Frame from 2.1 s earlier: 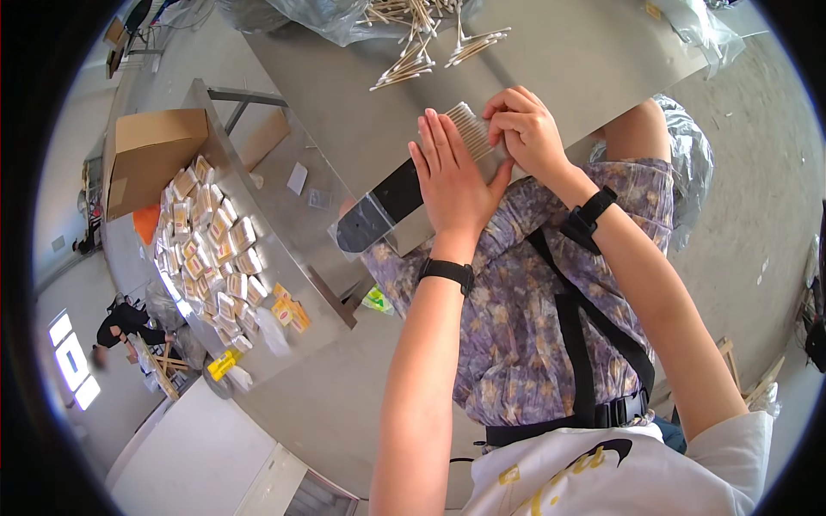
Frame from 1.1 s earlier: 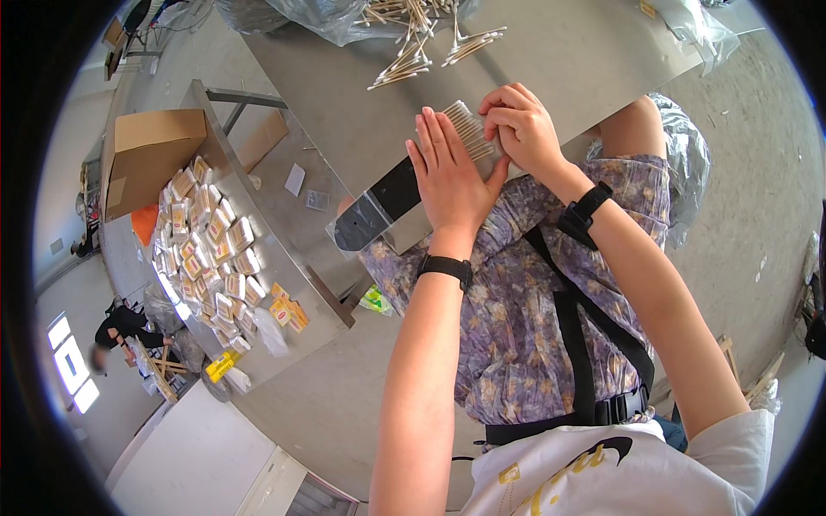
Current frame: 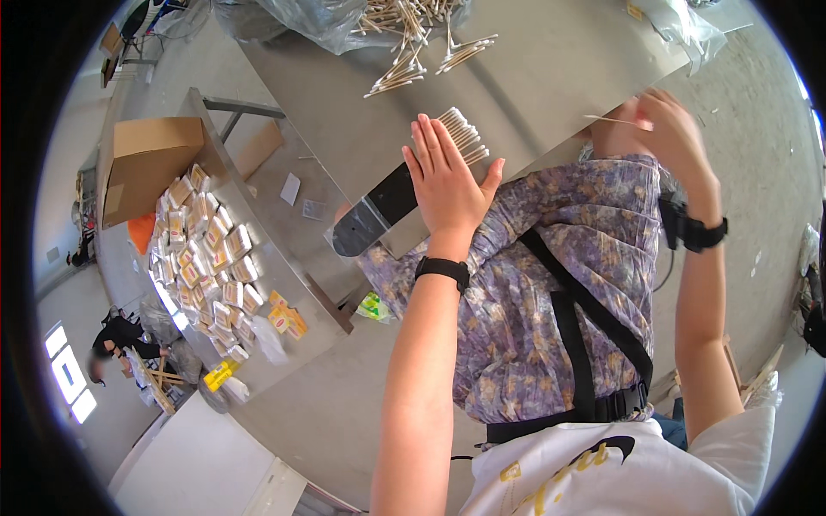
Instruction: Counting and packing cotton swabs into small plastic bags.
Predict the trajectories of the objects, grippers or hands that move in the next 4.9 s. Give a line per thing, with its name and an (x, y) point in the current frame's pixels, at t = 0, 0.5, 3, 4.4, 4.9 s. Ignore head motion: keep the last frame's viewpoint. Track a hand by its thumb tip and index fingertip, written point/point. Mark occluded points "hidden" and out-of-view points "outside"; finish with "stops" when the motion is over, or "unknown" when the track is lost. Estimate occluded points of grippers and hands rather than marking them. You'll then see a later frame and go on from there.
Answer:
first bunch of cotton swabs: (461, 137) (463, 134) hidden (466, 139) (450, 154)
right hand: (639, 123)/(642, 115) (509, 119)/(496, 121) (490, 116)/(477, 118) (470, 109)/(461, 107) (452, 111)/(436, 87)

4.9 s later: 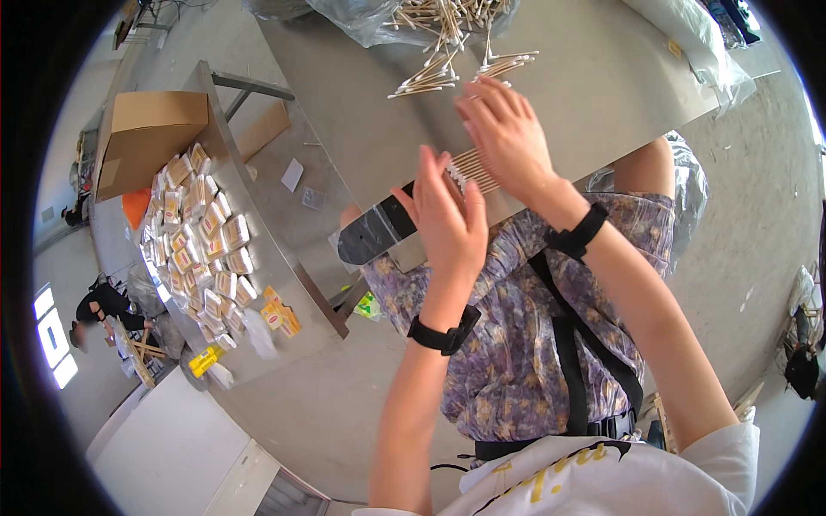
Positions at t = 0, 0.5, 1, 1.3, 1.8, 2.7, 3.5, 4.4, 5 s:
first bunch of cotton swabs: (470, 170) (428, 197) (422, 204) (423, 203) (415, 205) hidden (385, 225) stops
left hand: (477, 184)/(430, 146) (365, 196)/(357, 172) (377, 209)/(368, 182) (377, 208)/(367, 177) (335, 217)/(321, 209) (394, 243)/(378, 200) (405, 243)/(369, 203) (279, 308)/(277, 318) (275, 317)/(276, 321)
right hand: (476, 124)/(463, 97) (426, 160)/(400, 130) (413, 173)/(392, 144) (409, 178)/(389, 148) (409, 175)/(384, 146) unknown

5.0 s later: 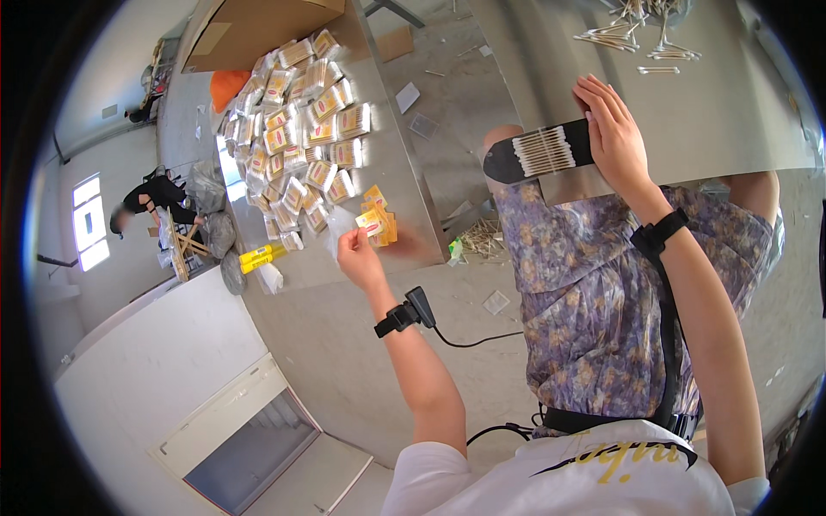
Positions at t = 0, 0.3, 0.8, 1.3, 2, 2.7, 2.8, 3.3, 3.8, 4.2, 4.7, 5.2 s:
second bunch of cotton swabs: (609, 37) (609, 37) (609, 37) (609, 37) (609, 37) (609, 37) (609, 37) (609, 37) (609, 37) (609, 37) (605, 63) (643, 113)
yellow label card: (370, 223) (380, 224) (372, 221) (556, 178) (559, 148) (537, 156) (537, 156) (544, 155) (533, 158) stops
left hand: (359, 227)/(358, 232) (357, 222)/(351, 227) (371, 219)/(363, 223) (551, 182)/(551, 182) (515, 142)/(468, 136) (518, 144)/(476, 136) (521, 144)/(476, 135) (529, 145)/(477, 134) (499, 147)/(448, 136) (591, 67)/(587, 28) (599, 66)/(593, 51) (631, 133)/(629, 111)

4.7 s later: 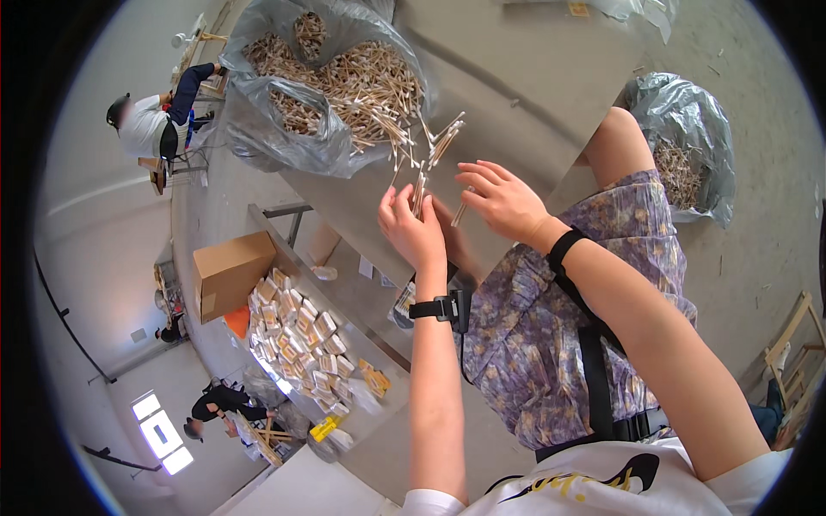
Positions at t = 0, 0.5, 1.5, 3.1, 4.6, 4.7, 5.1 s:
second bunch of cotton swabs: (419, 193) (465, 206) (469, 209) (455, 195) (464, 210) stops
left hand: (421, 195)/(409, 189) (474, 222)/(460, 209) (479, 217)/(456, 204) (483, 193)/(419, 182) (499, 220)/(433, 204) (496, 216)/(430, 200) (493, 215)/(429, 199)
right hand: (477, 204)/(470, 194) (480, 200)/(463, 186) (470, 187)/(464, 178) (491, 178)/(476, 164) (492, 173)/(482, 165) (492, 173)/(482, 165) unknown

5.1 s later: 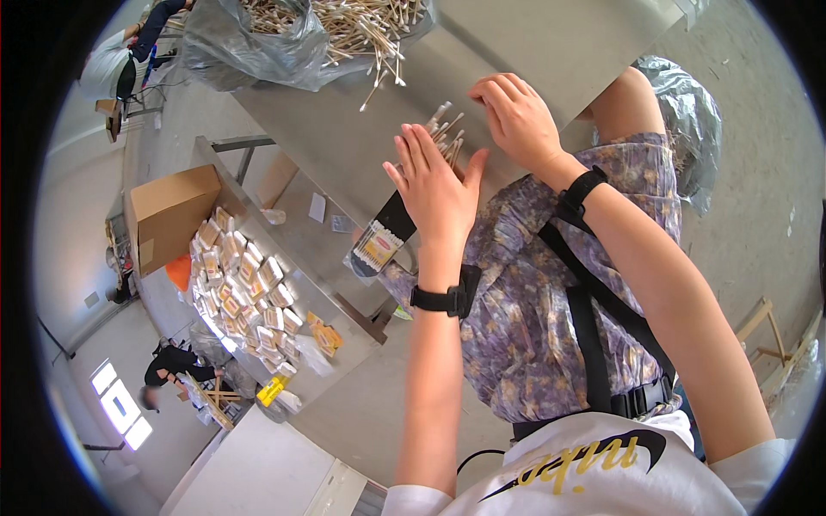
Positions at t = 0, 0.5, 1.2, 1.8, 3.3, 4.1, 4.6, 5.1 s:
second bunch of cotton swabs: (444, 138) (434, 154) (434, 154) (434, 154) (434, 154) (441, 153) (431, 157) (429, 152)
left hand: (481, 152)/(407, 126) (413, 163)/(404, 161) (390, 136)/(383, 140) (384, 125)/(383, 125) (388, 132)/(381, 135) (412, 146)/(411, 137) (377, 186)/(369, 163) (370, 181)/(365, 156)

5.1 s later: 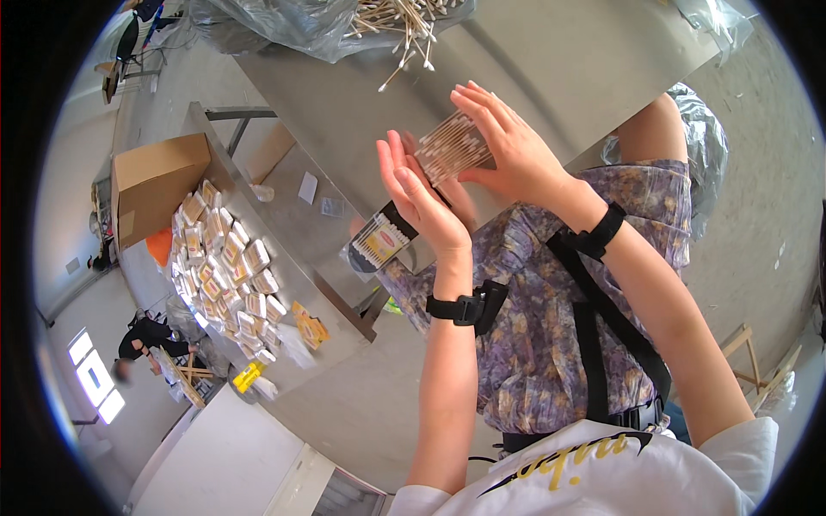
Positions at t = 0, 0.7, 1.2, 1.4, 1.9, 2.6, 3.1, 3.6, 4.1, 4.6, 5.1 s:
second bunch of cotton swabs: (452, 147) (454, 146) (465, 159) (477, 153) (482, 145) (484, 146) (483, 152) (481, 152) (474, 142) (481, 137) (481, 134)
single cotton swab: hidden hidden hidden hidden hidden (477, 132) (672, 129) hidden hidden hidden hidden
left hand: (387, 171)/(377, 142) (383, 161)/(376, 132) (420, 157)/(389, 131) (511, 170)/(444, 132) (516, 158)/(447, 128) (519, 156)/(448, 126) (520, 164)/(448, 127) (526, 177)/(452, 133) (529, 167)/(431, 130) (527, 160)/(454, 119) (527, 156)/(453, 116)
right hand: (461, 175)/(455, 94) (472, 90)/(461, 64) (496, 101)/(471, 80) (497, 115)/(486, 90) (476, 125)/(477, 119) (484, 125)/(484, 119) (692, 142)/(692, 135) (714, 166)/(713, 154) (510, 106)/(490, 96) (521, 118)/(516, 131) (509, 133)/(516, 140)

